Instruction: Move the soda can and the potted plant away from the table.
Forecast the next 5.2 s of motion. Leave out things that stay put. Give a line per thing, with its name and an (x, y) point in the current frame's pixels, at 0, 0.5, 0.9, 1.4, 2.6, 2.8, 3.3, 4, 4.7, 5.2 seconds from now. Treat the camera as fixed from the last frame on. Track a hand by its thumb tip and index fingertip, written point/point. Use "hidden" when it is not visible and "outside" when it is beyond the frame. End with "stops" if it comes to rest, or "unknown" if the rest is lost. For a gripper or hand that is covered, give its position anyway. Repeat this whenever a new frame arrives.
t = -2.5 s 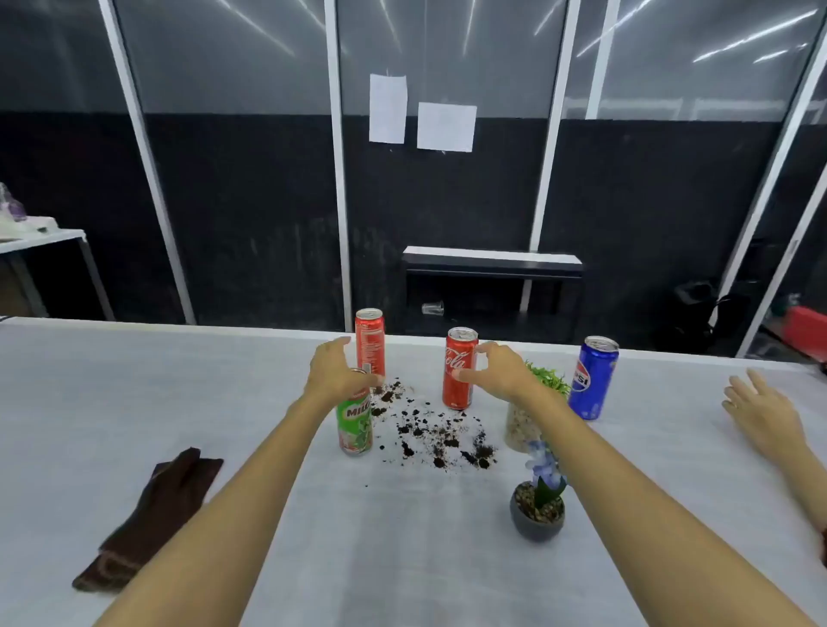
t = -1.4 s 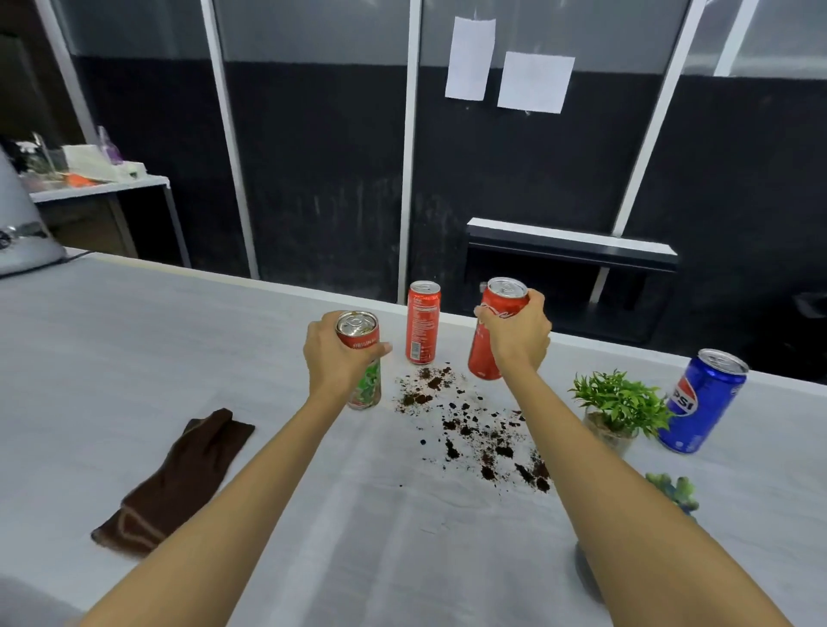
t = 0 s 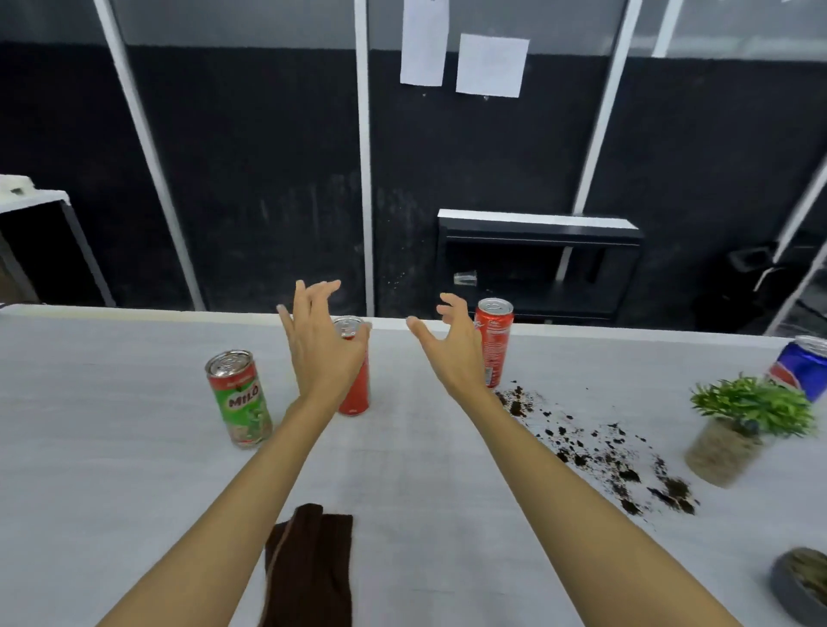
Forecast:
red Coca-Cola can: (492, 341) (494, 336) (484, 333) (483, 345) (147, 475) (144, 466) stops
green leafy plant in a clear pot: (739, 428) (746, 426) (745, 424) (697, 388) (284, 425) stops
blue flower in a gray pot: (805, 579) (805, 579) (805, 579) (805, 579) (805, 579) (805, 579) (805, 579) (791, 534) (701, 460) (477, 483)
blue Pepsi can: (799, 371) (799, 371) (799, 371) (799, 371) (799, 371) (799, 371) (799, 371) (799, 371) (791, 389) (623, 376)
left hand: (367, 319)/(340, 283) (560, 369)/(500, 338) (529, 351)/(467, 329) (518, 351)/(476, 332) (183, 478)/(116, 462) (163, 475)/(57, 455) (629, 520)/(582, 450) outside/(807, 540) (782, 500)/(723, 471) (553, 499)/(485, 482)
right hand: (408, 315)/(439, 293) (679, 429)/(738, 450) (697, 428)/(784, 442) (663, 397)/(729, 396) (261, 469)/(307, 405) (312, 459)/(352, 395) (696, 392)/(702, 347) outside (772, 408)/(790, 381) (611, 407)/(614, 365)

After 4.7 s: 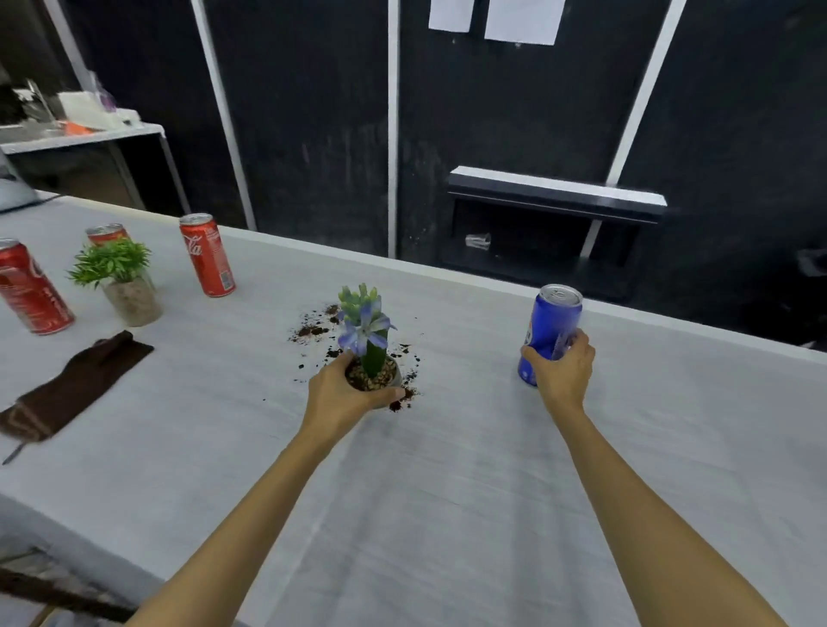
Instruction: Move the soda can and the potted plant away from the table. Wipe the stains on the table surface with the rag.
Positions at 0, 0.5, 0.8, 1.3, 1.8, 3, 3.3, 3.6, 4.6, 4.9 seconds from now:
blue flower in a gray pot: (371, 352) (169, 319) (15, 313) outside outside outside outside hidden hidden hidden
blue Pepsi can: (550, 334) (343, 278) (156, 277) (17, 303) (28, 320) stops
dark brown rag: (74, 387) (74, 387) (74, 387) (74, 387) (72, 389) (223, 353) (310, 340) (273, 327) (269, 377) (341, 372)
left hand: (405, 388)/(379, 361) (210, 338)/(181, 321) (55, 330)/(23, 318) outside outside (173, 350)/(188, 328) (219, 335)/(231, 315) (229, 321)/(243, 305) (191, 351)/(222, 326) (214, 358)/(224, 329)
right hand: (524, 347)/(567, 330) (318, 298)/(351, 272) (126, 297)/(171, 266) outside/(36, 291) (31, 358)/(90, 324) (219, 344)/(226, 317) (306, 330)/(305, 308) (279, 318)/(275, 292) (262, 366)/(260, 337) (338, 358)/(325, 338)

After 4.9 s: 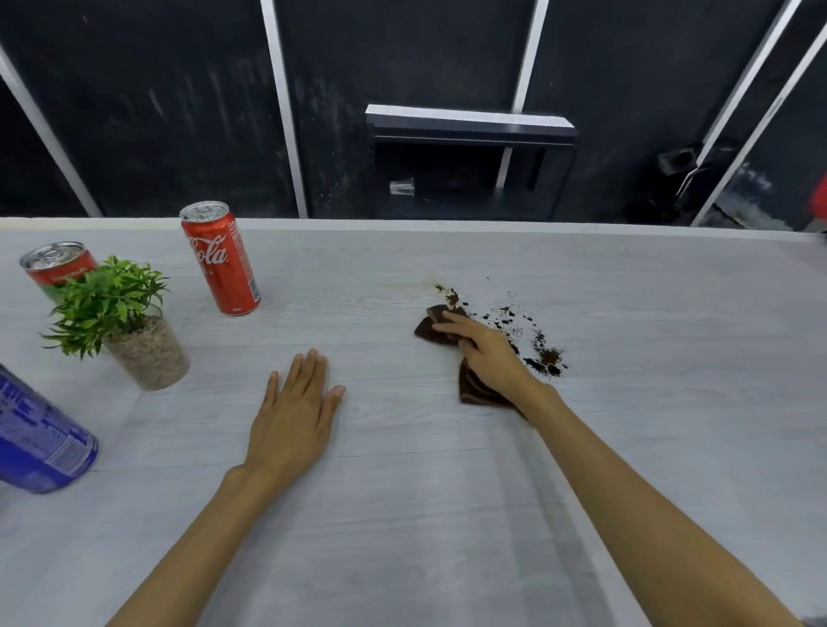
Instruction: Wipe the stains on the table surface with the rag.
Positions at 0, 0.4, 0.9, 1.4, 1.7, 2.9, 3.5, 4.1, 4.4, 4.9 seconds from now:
dark brown rag: (469, 356) (456, 397) (626, 354) (581, 351) (521, 348) (559, 305) (486, 318) (459, 301) (520, 336) (547, 336)
left hand: (337, 387)/(318, 348) (378, 389)/(360, 352) (413, 353)/(394, 323) (407, 345)/(393, 317) (410, 342)/(393, 314) (385, 335)/(369, 305) (386, 336)/(370, 303) (389, 336)/(371, 304) (393, 346)/(382, 315) (395, 360)/(383, 323)
right hand: (469, 342)/(438, 324) (458, 388)/(425, 363) (637, 324)/(617, 292) (568, 337)/(573, 309) (527, 339)/(508, 307) (555, 290)/(551, 269) (480, 305)/(451, 290) (450, 297)/(426, 286) (505, 316)/(480, 311) (539, 318)/(535, 301)

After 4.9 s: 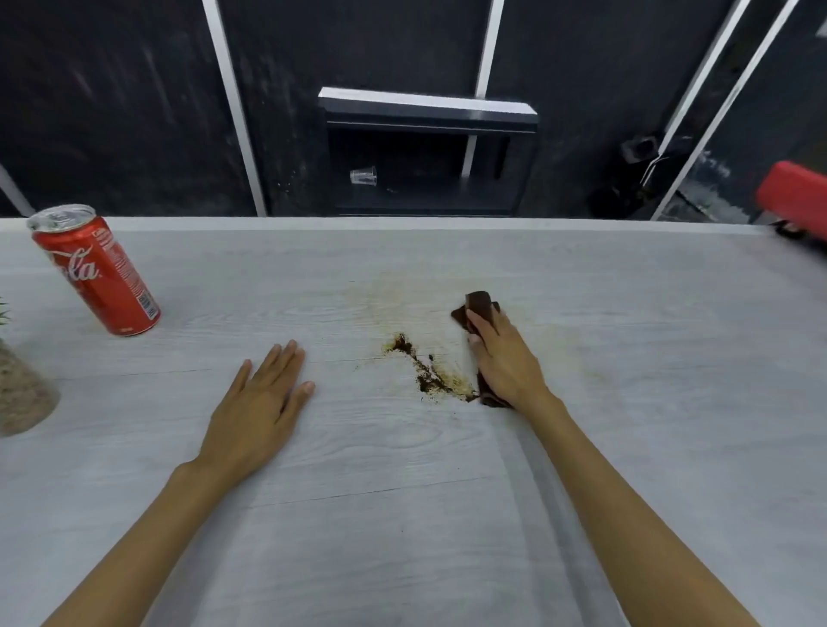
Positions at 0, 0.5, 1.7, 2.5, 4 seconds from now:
dark brown rag: (486, 346) (412, 365) (439, 328) (368, 356) (427, 347)
left hand: (307, 384)/(298, 341) (307, 382)/(298, 342) (307, 379)/(300, 341) (303, 380)/(296, 340) (268, 425)/(261, 377)
right hand: (474, 329)/(472, 308) (395, 318)/(420, 292) (434, 317)/(464, 310) (354, 358)/(350, 334) (401, 356)/(417, 329)

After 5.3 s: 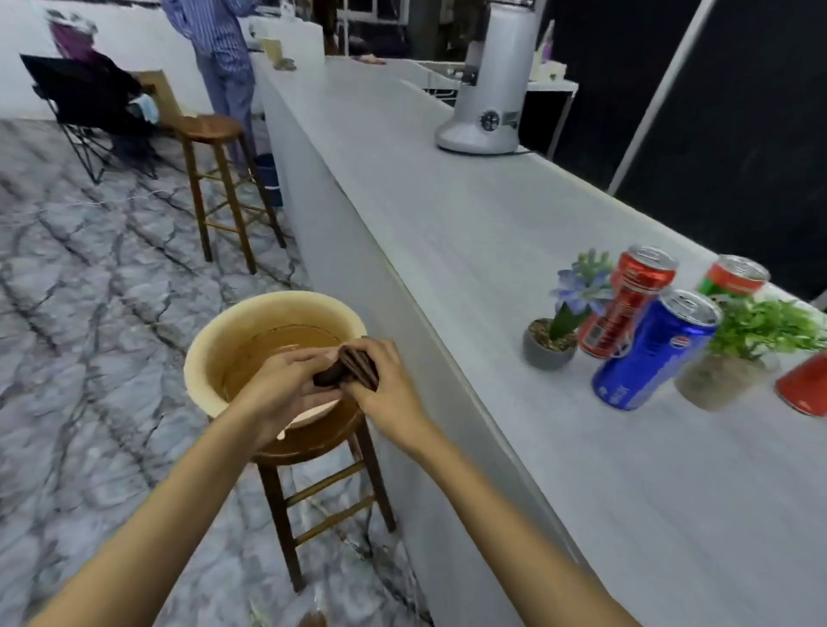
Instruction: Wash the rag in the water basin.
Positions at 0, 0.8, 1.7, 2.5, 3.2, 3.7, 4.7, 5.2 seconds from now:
dark brown rag: (349, 368) (285, 379) (282, 366) (259, 358) (269, 345) (263, 311) (288, 370) (275, 339)
left hand: (334, 357)/(348, 354) (249, 380)/(265, 369) (281, 398)/(272, 370) (252, 338)/(257, 339) (223, 324)/(229, 323) (208, 300)/(221, 299) (274, 378)/(276, 363) (270, 342)/(280, 312)
right hand: (346, 385)/(339, 348) (293, 363)/(293, 352) (282, 388)/(288, 369) (274, 351)/(274, 344) (305, 338)/(305, 332) (304, 301)/(302, 297) (294, 375)/(302, 362) (269, 355)/(258, 341)

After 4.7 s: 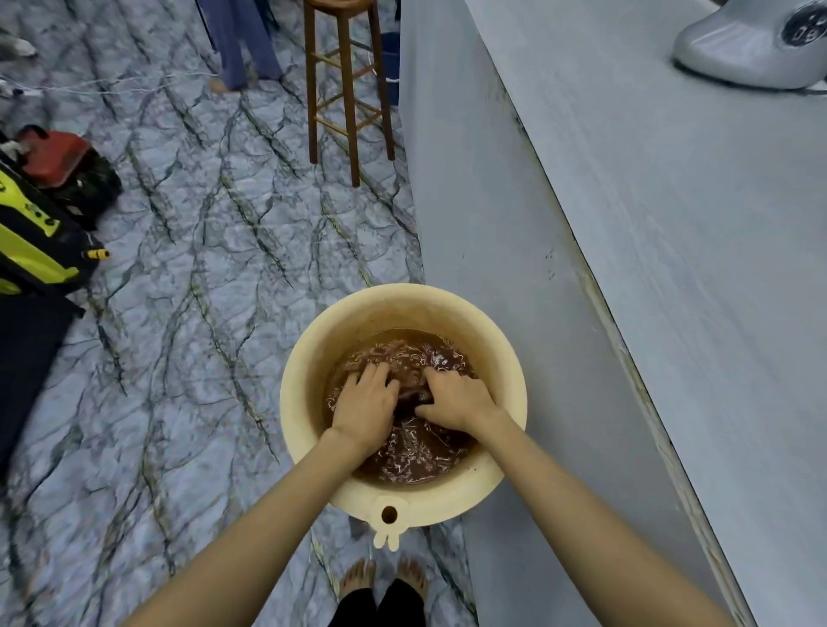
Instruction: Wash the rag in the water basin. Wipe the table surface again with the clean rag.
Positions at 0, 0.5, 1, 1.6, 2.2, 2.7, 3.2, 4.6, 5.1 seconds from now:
dark brown rag: (407, 394) (406, 374) (405, 365) (383, 359) (402, 355) (409, 354) (599, 558) outside outside
left hand: (390, 404)/(393, 379) (399, 378)/(418, 334) (386, 375)/(414, 321) (371, 398)/(368, 397) (391, 361)/(390, 332) (380, 339)/(416, 324) (579, 550)/(568, 513) outside outside
right hand: (414, 406)/(425, 384) (395, 400)/(381, 365) (388, 416)/(390, 389) (400, 349)/(396, 351) (392, 376)/(388, 357) (414, 354)/(417, 341) (647, 522)/(673, 487) outside outside

